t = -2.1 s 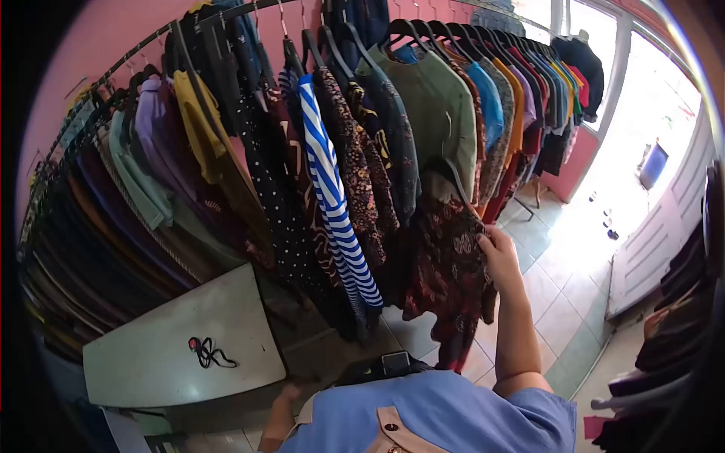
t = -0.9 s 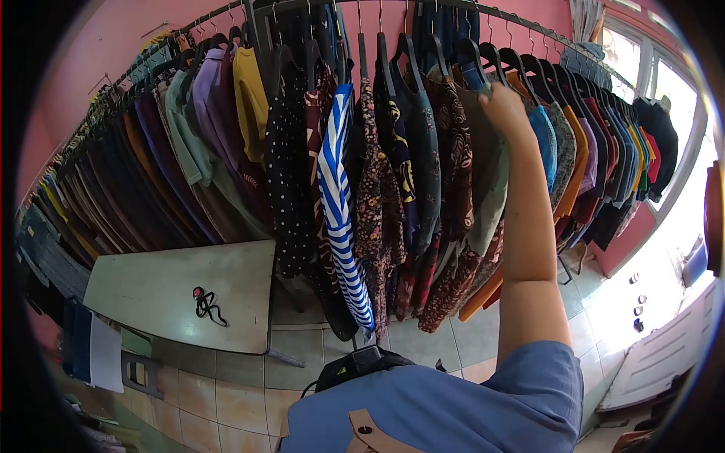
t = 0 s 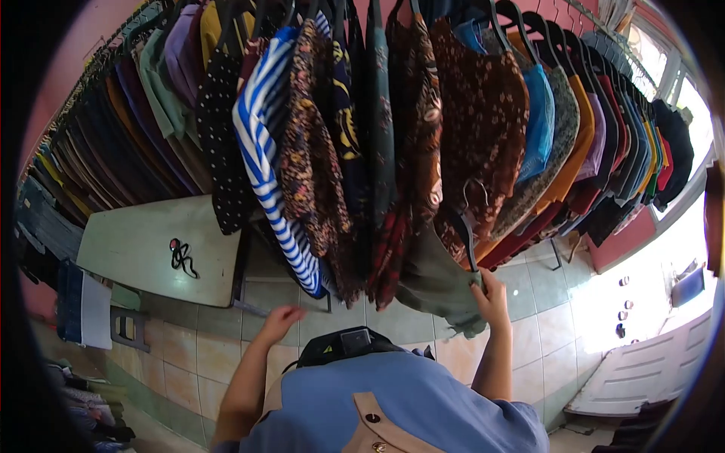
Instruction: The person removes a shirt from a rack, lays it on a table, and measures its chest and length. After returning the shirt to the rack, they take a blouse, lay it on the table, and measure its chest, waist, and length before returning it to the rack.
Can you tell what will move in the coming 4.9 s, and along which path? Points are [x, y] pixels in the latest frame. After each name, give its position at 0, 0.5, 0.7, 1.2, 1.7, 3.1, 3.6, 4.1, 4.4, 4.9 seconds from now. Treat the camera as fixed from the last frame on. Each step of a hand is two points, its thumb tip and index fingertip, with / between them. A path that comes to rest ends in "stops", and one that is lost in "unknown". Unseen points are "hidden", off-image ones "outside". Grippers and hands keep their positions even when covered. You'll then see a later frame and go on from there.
light green V-neck long shirt on hanger: [439, 281] [404, 321] [382, 312] [270, 348] [170, 351] [109, 255] [149, 260] [156, 261] stops
left hand: [299, 314]/[303, 312] [406, 292]/[402, 275] [360, 314]/[365, 298] [202, 384]/[192, 369] [140, 415]/[139, 413] [62, 254]/[62, 251] [109, 245]/[104, 232] [120, 253]/[117, 240] [120, 255]/[117, 241] [117, 249]/[115, 237]
right hand: [474, 285]/[473, 270] [427, 315]/[429, 296] [424, 296]/[425, 272] [258, 351]/[250, 345] [145, 324]/[146, 318] [99, 215]/[102, 212] [149, 215]/[151, 207] [147, 238]/[151, 226] [152, 236]/[157, 227] [159, 230]/[163, 214]

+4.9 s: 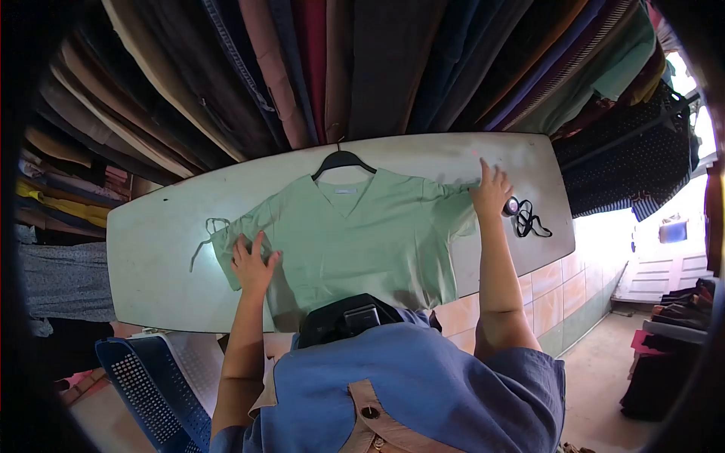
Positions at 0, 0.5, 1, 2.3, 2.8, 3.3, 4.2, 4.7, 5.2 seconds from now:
black tape measure with strap: [511, 206] [511, 206] [576, 245] [353, 247] [350, 246] [351, 245] [436, 234] stops
left hand: [278, 257]/[261, 233] [239, 240]/[223, 223] [215, 271]/[199, 259] [274, 248]/[272, 248] [274, 250]/[271, 246] [280, 262]/[276, 249] unknown
right hand: [467, 195]/[477, 167] [488, 190]/[500, 172] [577, 245]/[579, 238] [354, 255]/[354, 244] [351, 254]/[352, 243] [352, 253]/[353, 243] [436, 242]/[434, 229] stops

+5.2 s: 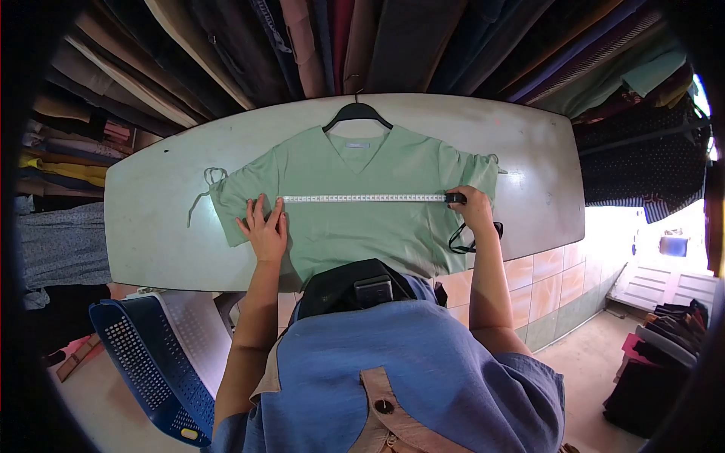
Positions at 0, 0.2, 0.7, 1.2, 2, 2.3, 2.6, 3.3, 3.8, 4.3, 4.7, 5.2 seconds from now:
black tape measure with strap: [455, 198] [456, 198] [438, 196] [421, 155] [454, 144] [454, 144] [455, 144] [477, 154] [512, 168] [511, 167] [514, 170] [595, 281]
right hand: [451, 207]/[451, 194] [451, 207]/[451, 193] [435, 205]/[435, 190] [421, 162]/[424, 149] [453, 150]/[456, 139] [452, 151]/[455, 139] [454, 151]/[456, 139] [477, 159]/[480, 149] [508, 175]/[510, 165] [506, 174]/[509, 163] [509, 176]/[513, 165] [591, 278]/[595, 279]

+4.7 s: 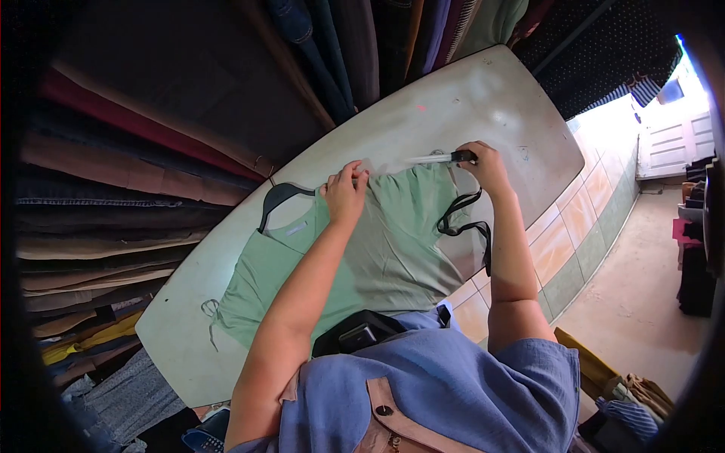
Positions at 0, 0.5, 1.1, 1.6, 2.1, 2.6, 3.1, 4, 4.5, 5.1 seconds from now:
light green V-neck long shirt on hanger: [351, 260] [351, 260] [351, 260] [351, 260] [351, 260] [351, 260] [351, 260] [346, 255] [342, 224] [326, 243]
black tape measure with strap: [463, 156] [607, 245] [446, 231] [437, 228] [451, 246] [452, 249] [453, 249] [447, 305] [538, 183] [305, 172]
left hand: [366, 176]/[360, 166] [400, 209]/[404, 199] [439, 210]/[436, 210] [403, 175]/[404, 168] [397, 187]/[407, 177] unknown
right hand: [461, 166]/[460, 151] [601, 245]/[606, 243] [441, 232]/[454, 225] [433, 230]/[445, 225] [445, 248]/[457, 243] [446, 251]/[458, 245] [445, 250]/[458, 244] [442, 296]/[441, 292] [567, 162]/[555, 150] [287, 166]/[285, 143]

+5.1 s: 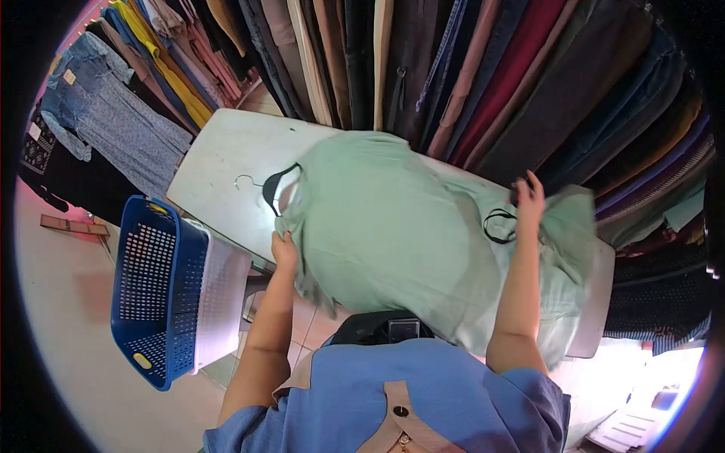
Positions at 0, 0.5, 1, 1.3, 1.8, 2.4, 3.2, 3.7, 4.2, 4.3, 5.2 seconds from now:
black tape measure with strap: [520, 193] [642, 403] [548, 333] [551, 313] [554, 322] [344, 263] [339, 243] [339, 240] [361, 249] [376, 256] [460, 285]
left hand: [288, 231]/[283, 233] [256, 228]/[244, 225] [332, 248]/[316, 224] [343, 258]/[336, 231] [268, 258]/[262, 243] [307, 248]/[318, 250] [267, 200]/[265, 200] [271, 210]/[271, 200] [283, 231]/[284, 211] [284, 230]/[284, 212] [300, 240]/[303, 221]
right hand: [521, 180]/[526, 172] [650, 400]/[652, 401] [558, 320]/[571, 311] [557, 302]/[567, 287] [563, 303]/[546, 299] [336, 266]/[345, 256] [336, 248]/[344, 241] [338, 246]/[344, 238] [359, 255]/[366, 248] [376, 263]/[382, 254] [459, 292]/[464, 282]

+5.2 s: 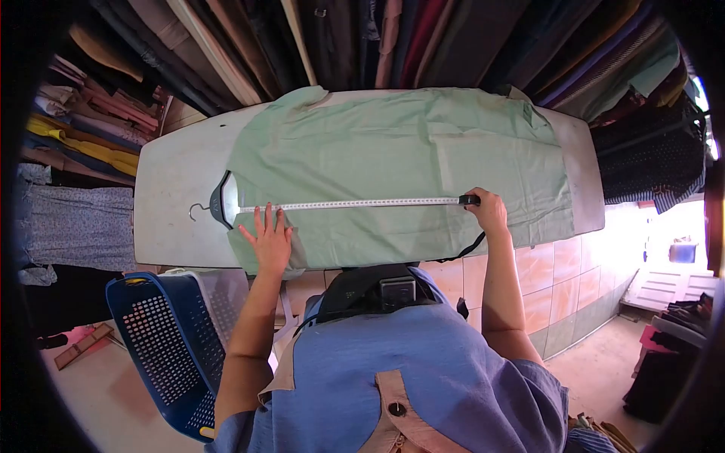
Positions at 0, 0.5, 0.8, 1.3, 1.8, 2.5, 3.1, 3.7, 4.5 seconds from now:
black tape measure with strap: [469, 200] [504, 197] [525, 195] [562, 192] [585, 193] [587, 194] [576, 195] stops
left hand: [289, 229]/[282, 209] [303, 230]/[298, 207] [313, 223]/[301, 205] [318, 227]/[310, 205] [324, 229]/[312, 204] [325, 230]/[311, 205] unknown
right hand: [468, 207]/[469, 196] [501, 205]/[501, 193] [519, 201]/[520, 191] [554, 198]/[555, 188] [573, 200]/[574, 189] stops

